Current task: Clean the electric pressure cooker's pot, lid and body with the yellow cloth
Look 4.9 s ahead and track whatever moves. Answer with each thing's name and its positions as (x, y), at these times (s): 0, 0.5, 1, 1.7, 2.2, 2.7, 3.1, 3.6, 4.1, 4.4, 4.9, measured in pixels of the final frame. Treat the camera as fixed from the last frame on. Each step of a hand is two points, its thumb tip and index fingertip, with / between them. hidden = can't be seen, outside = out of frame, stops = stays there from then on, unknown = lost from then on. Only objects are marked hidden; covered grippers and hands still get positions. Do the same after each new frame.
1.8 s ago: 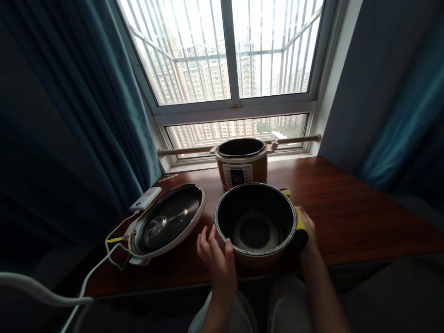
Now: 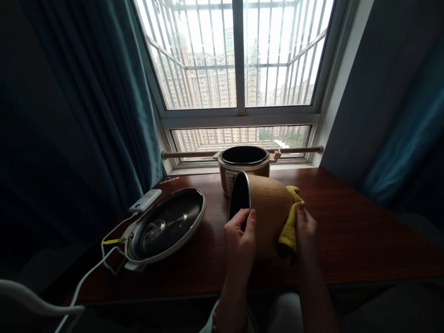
yellow cloth: (290, 224) (280, 219) (278, 218) (272, 197) (278, 201) (279, 205) (273, 203) (282, 211) (271, 204) (282, 208) (282, 215)
left hand: (256, 211)/(261, 219) (245, 209)/(250, 210) (246, 211)/(250, 213) (251, 213)/(254, 211) (251, 222)/(257, 221) (251, 245)/(257, 235) (243, 254)/(250, 243) (255, 248)/(259, 239) (251, 249)/(260, 242) (253, 253)/(259, 251) (250, 254)/(255, 247)
right hand: (297, 203)/(287, 206) (288, 199)/(281, 201) (288, 200)/(281, 202) (259, 199)/(258, 188) (271, 189)/(270, 182) (279, 197)/(277, 187) (264, 207)/(260, 197) (289, 203)/(287, 193) (262, 209)/(258, 198) (277, 208)/(275, 196) (288, 206)/(287, 193)

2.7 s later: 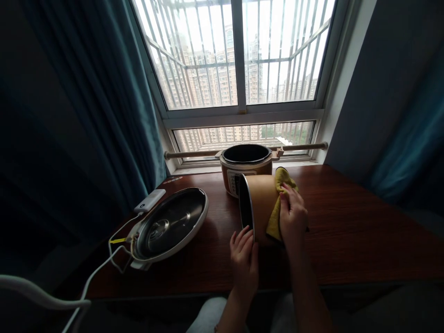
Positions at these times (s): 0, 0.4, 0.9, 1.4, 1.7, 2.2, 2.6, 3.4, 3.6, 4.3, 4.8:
yellow cloth: (282, 203) (276, 202) (285, 210) (273, 203) (285, 207) (285, 214) (275, 206) (286, 223) (288, 210) (284, 213) (278, 230)
gold inner pot with black lining: (266, 210) (267, 210) (266, 211) (265, 212) (266, 212) (267, 212) (267, 213) (268, 213) (269, 214) (270, 218) (281, 223)
left hand: (253, 244)/(260, 234) (246, 253)/(253, 242) (257, 247)/(262, 238) (254, 249)/(263, 241) (256, 252)/(263, 250) (253, 253)/(258, 246) (250, 253)/(258, 247) (252, 257)/(258, 246) (254, 257)/(261, 245) (261, 265)/(271, 257) unknown
right hand: (281, 195)/(279, 185) (266, 206)/(262, 196) (292, 202)/(290, 191) (264, 208)/(260, 197) (280, 206)/(277, 194) (291, 204)/(290, 191) (267, 214)/(262, 202) (295, 209)/(295, 195) (281, 215)/(277, 200) (277, 215)/(270, 203) (280, 220)/(272, 202)

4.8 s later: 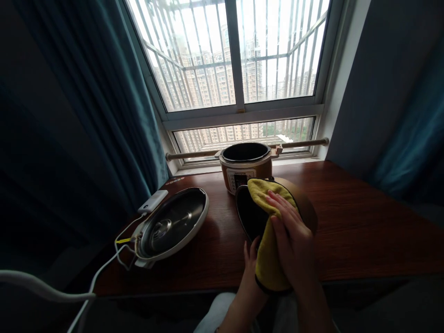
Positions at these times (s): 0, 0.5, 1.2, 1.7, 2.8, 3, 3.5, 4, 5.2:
yellow cloth: (273, 227) (286, 202) (266, 197) (277, 198) (261, 198) (264, 199) (270, 202) (273, 207) (270, 219)
gold inner pot with black lining: (276, 219) (271, 220) (265, 217) (270, 216) (262, 208) (264, 207) (265, 209) (268, 208) (270, 212)
right hand: (275, 216)/(267, 199) (256, 189)/(260, 193) (269, 189)/(274, 199) (280, 190)/(280, 172) (266, 188)/(257, 188) (251, 197)/(241, 199) (250, 221)/(250, 224) (290, 189)/(297, 179) (278, 188)/(277, 180)

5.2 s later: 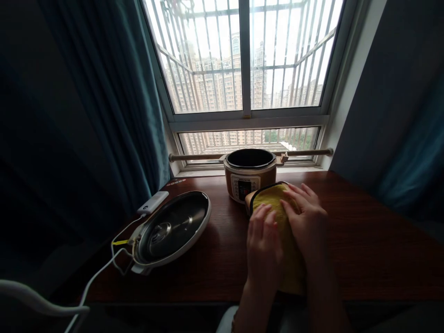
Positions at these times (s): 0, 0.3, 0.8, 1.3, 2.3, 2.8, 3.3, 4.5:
yellow cloth: (280, 231) (283, 227) (278, 221) (269, 219) (252, 230) (257, 217) (248, 232) (257, 227)
gold inner pot with black lining: (279, 224) (284, 222) (280, 221) (269, 222) (265, 216) (266, 217) (266, 218) (270, 218)
left hand: (272, 225)/(274, 211) (296, 229)/(281, 204) (288, 226)/(289, 206) (289, 225)/(282, 204) (235, 214)/(232, 204) (268, 227)/(268, 210) (235, 219)/(233, 207) (255, 225)/(244, 206)
right hand: (288, 199)/(287, 190) (305, 214)/(298, 212) (299, 204)/(288, 210) (288, 202)/(277, 207) (284, 213)/(277, 224) (285, 213)/(280, 227) (282, 209)/(278, 224) (290, 215)/(281, 218)

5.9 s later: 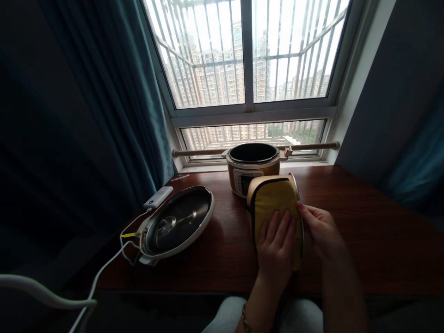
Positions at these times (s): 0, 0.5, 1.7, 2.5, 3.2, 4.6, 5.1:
yellow cloth: (275, 218) (252, 233) (264, 222) (268, 236) (257, 231) (267, 242) (254, 235)
gold inner pot with black lining: (275, 215) (276, 214) (278, 213) (280, 213) (279, 212) (284, 207) (290, 234)
left hand: (286, 237)/(291, 219) (244, 214)/(249, 211) (280, 239)/(282, 219) (257, 227)/(254, 212) (252, 224)/(252, 211) (253, 221)/(255, 213) (252, 239)/(261, 223)
right hand: (294, 205)/(288, 207) (299, 217)/(290, 218) (299, 205)/(297, 223) (298, 205)/(290, 203) (299, 204)/(292, 201) (308, 202)/(300, 208) unknown

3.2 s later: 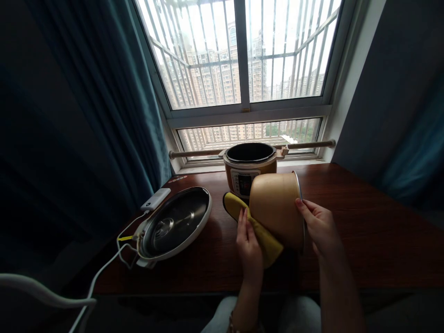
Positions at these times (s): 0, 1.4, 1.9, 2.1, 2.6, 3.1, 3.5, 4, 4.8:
yellow cloth: (255, 230) (265, 240) (251, 234) (240, 255) (240, 264) (235, 270) (235, 272) (226, 257) (236, 256)
gold inner pot with black lining: (277, 210) (281, 205) (287, 231) (278, 252) (271, 265) (265, 272) (265, 270) (269, 268) (266, 270)
left hand: (250, 223)/(250, 210) (251, 220)/(253, 212) (249, 238)/(258, 221) (246, 248)/(257, 234) (250, 264)/(263, 251) (248, 283)/(261, 275) (244, 285)/(258, 276) (224, 225)/(231, 221) (246, 248)/(257, 244)
right hand: (295, 201)/(289, 199) (305, 200)/(298, 206) unknown

